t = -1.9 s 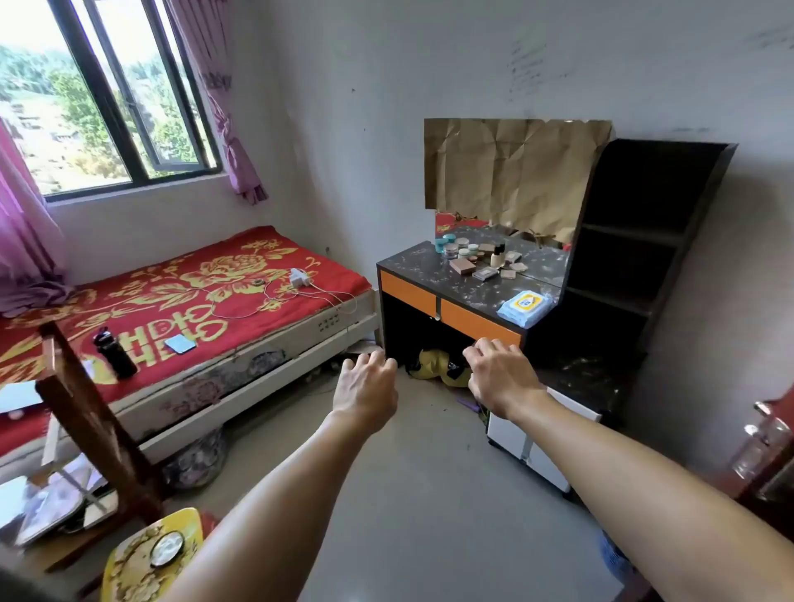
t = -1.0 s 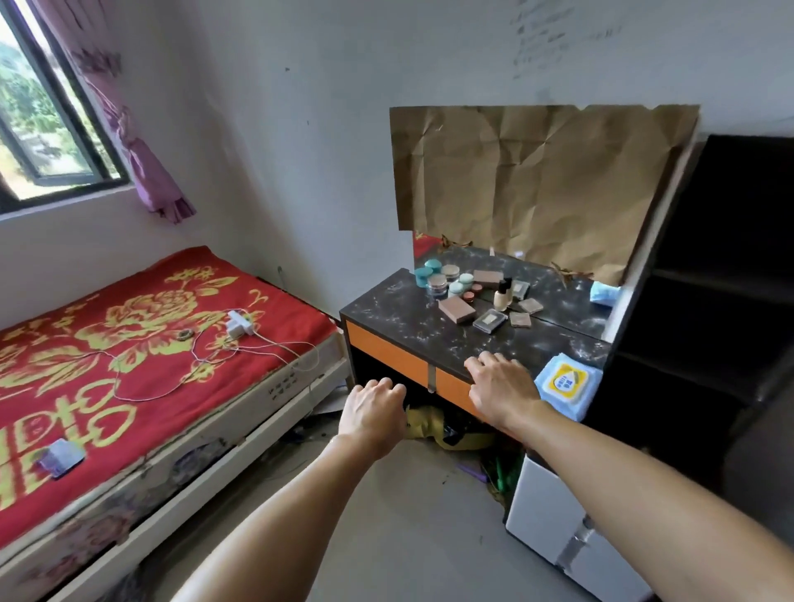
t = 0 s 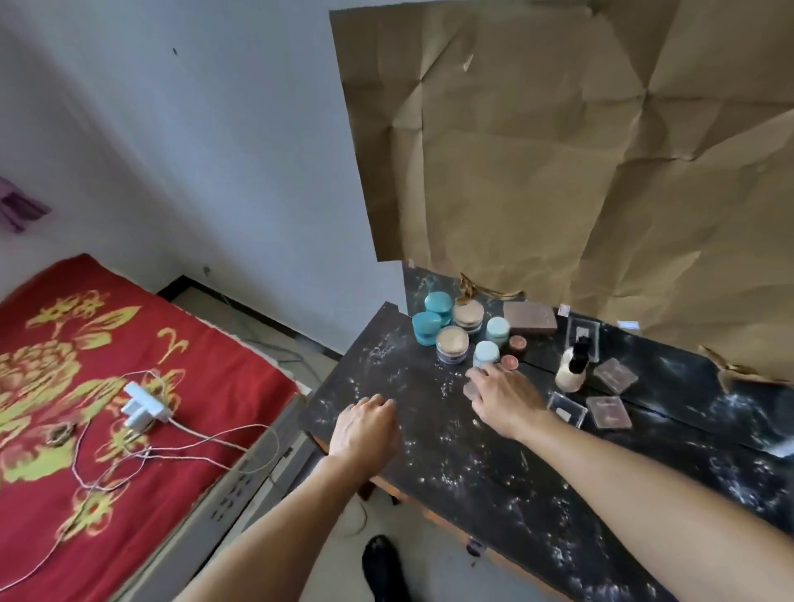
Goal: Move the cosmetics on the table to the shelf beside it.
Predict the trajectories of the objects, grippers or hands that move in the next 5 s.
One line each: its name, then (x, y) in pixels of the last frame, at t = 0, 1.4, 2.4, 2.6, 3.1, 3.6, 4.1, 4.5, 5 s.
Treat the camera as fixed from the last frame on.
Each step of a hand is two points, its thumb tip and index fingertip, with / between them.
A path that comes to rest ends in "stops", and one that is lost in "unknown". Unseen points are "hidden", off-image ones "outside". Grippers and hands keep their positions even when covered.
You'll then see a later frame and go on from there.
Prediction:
teal cosmetic jar: (427, 328) (414, 337) outside outside outside outside outside outside outside
clear round powder jar: (453, 344) (459, 349) outside outside outside outside outside outside outside
left hand: (398, 415)/(392, 418) (408, 346)/(425, 320) outside outside outside outside outside outside outside
right hand: (473, 388)/(471, 377) (443, 363)/(470, 338) outside outside unknown

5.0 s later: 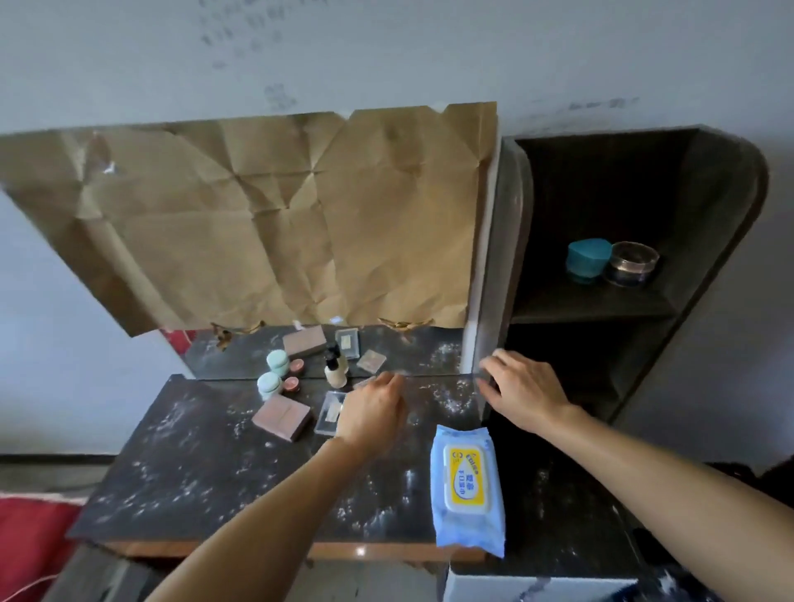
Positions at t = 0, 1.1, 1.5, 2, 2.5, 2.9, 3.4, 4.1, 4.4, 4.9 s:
small white-lidded cream jar: (269, 385) (269, 385) (267, 387) (270, 397) (276, 392) (347, 390) (529, 350) (554, 270) (543, 264) (543, 261)
pink rectangular box: (282, 417) (274, 419) (286, 418) (306, 412) (319, 416) (408, 421) (608, 440) (645, 340) (621, 332) (553, 296)
left hand: (403, 394)/(404, 386) (220, 407)/(216, 411) (264, 376)/(260, 381) (272, 389)/(269, 384) (276, 401)/(282, 378) (342, 410)/(354, 377) (528, 372)/(536, 327) (547, 286)/(553, 263) (532, 284)/(534, 253) (512, 311)/(506, 305)
right hand: (478, 382)/(486, 374) (264, 421)/(290, 398) (267, 426)/(297, 400) (294, 410)/(311, 403) (308, 412)/(328, 411) (396, 426)/(418, 425) (606, 449)/(633, 456) (646, 344)/(656, 329) (632, 329)/(634, 302) (562, 285)/(560, 273)

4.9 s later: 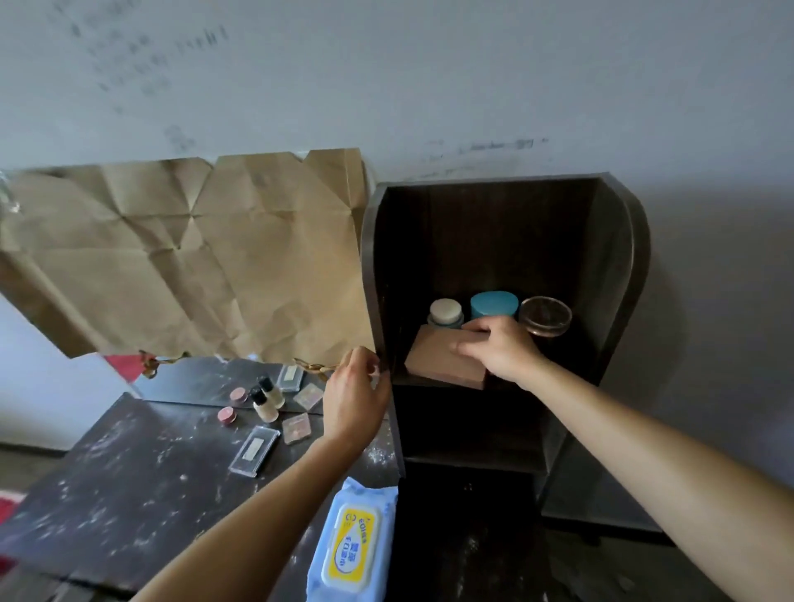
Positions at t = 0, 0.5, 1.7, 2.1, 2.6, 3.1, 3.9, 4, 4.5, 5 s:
pink rectangular box: (448, 355) (430, 355) stops
foundation bottle with black cap: (264, 407) (264, 407) (264, 407) (264, 407) (264, 406) (266, 409) outside outside (517, 461) (521, 409)
left hand: (384, 373)/(376, 366) (381, 365)/(377, 354) (154, 510)/(170, 500) (173, 460)/(178, 456) (215, 418)/(236, 404) (214, 421)/(227, 411) (324, 527)/(338, 522) (347, 525)/(360, 522) (446, 464)/(448, 453) (450, 459)/(459, 448)
right hand: (450, 346)/(458, 330) (442, 379)/(444, 343) (253, 480)/(264, 465) (247, 418)/(266, 405) (251, 406)/(262, 410) (254, 408)/(262, 411) outside outside (502, 465)/(519, 465) (511, 408)/(522, 411)

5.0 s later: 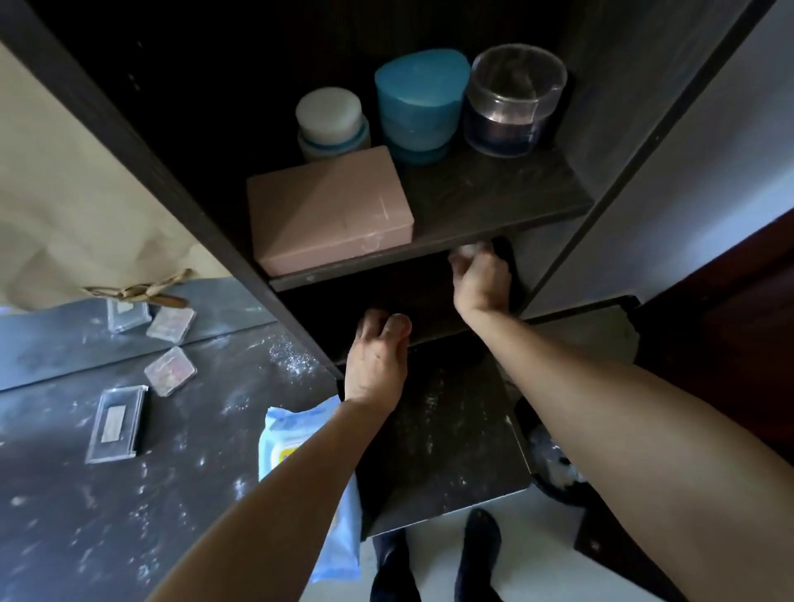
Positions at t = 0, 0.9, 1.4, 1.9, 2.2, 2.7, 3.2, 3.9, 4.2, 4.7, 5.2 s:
small round pink pot: hidden (469, 281) (486, 280) stops
clear rectangular makeup case: (117, 423) (117, 423) (117, 423) (117, 423) (117, 423) (120, 414) (109, 427) (330, 427) (380, 351) (371, 320) (371, 307)
small square blush compact: (170, 371) (170, 371) (170, 371) (170, 371) (170, 371) (162, 377) (182, 382) (449, 375) (487, 352) (430, 298) (416, 295)
left hand: (398, 345)/(406, 328) (455, 326)/(476, 273) (415, 355)/(415, 330) (130, 519)/(135, 518) (72, 482)/(70, 483) (128, 432)/(94, 428) (95, 442)/(91, 442) (323, 449)/(313, 443) (383, 382)/(381, 362) (372, 377)/(365, 341) (375, 380)/(368, 343)
right hand: (457, 255)/(469, 255) (533, 367)/(522, 338) (496, 378)/(484, 352) (257, 449)/(247, 430) (176, 417)/(172, 393) (162, 388)/(137, 359) (174, 393)/(184, 385) (446, 375)/(474, 394) (482, 354)/(502, 366) (428, 305)/(432, 273) (451, 329)/(411, 299)

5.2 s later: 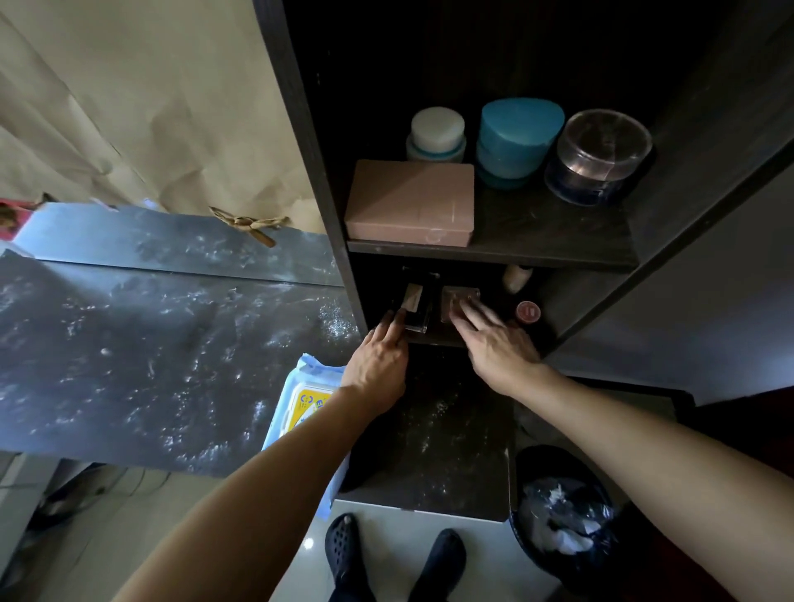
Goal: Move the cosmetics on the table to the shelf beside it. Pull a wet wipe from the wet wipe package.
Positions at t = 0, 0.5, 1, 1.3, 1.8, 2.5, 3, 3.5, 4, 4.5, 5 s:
blue wet wipe package: (304, 407) (304, 407) (304, 407) (304, 407) (307, 430) (295, 436) (311, 431) (309, 431) (305, 430) stops
left hand: (397, 361)/(403, 329) (389, 374)/(397, 348) (257, 458)/(268, 440) (296, 461)/(288, 435) (306, 459)/(286, 437) (298, 483)/(292, 471) (289, 470)/(288, 449) (284, 439)/(292, 447) (295, 366)/(299, 373) (299, 370)/(300, 378) (288, 369)/(289, 379)
right hand: (478, 344)/(453, 305) (468, 342)/(452, 311) (363, 420)/(355, 396) (353, 403)/(344, 382) (336, 402)/(341, 399) (310, 393)/(335, 397) (359, 404)/(357, 398) (360, 404)/(358, 399) (369, 402)/(363, 401) (310, 416)/(316, 420) (342, 388)/(327, 391)

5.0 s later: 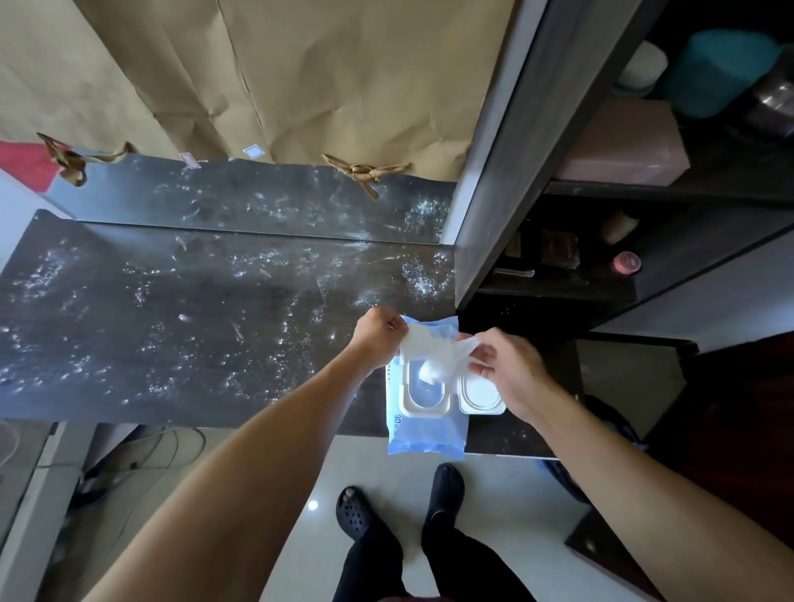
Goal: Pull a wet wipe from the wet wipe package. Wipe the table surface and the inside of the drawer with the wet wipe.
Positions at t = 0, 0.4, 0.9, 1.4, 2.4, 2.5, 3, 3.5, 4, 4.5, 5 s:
white wet wipe: (447, 360) (543, 339) (516, 404) (482, 395) (346, 363) (320, 382) (99, 493) outside outside outside outside
left hand: (398, 325)/(402, 335) (411, 348)/(417, 356) (386, 419)/(400, 401) (369, 438)/(385, 395) (338, 374)/(335, 376) (299, 388)/(303, 395) (69, 492)/(94, 500) outside outside outside outside
right hand: (475, 339)/(462, 342) (555, 300)/(554, 309) (475, 369)/(472, 370) (425, 373)/(458, 368) (341, 341)/(344, 340) (314, 355)/(316, 352) (94, 466)/(84, 470) (5, 433)/outside outside outside outside

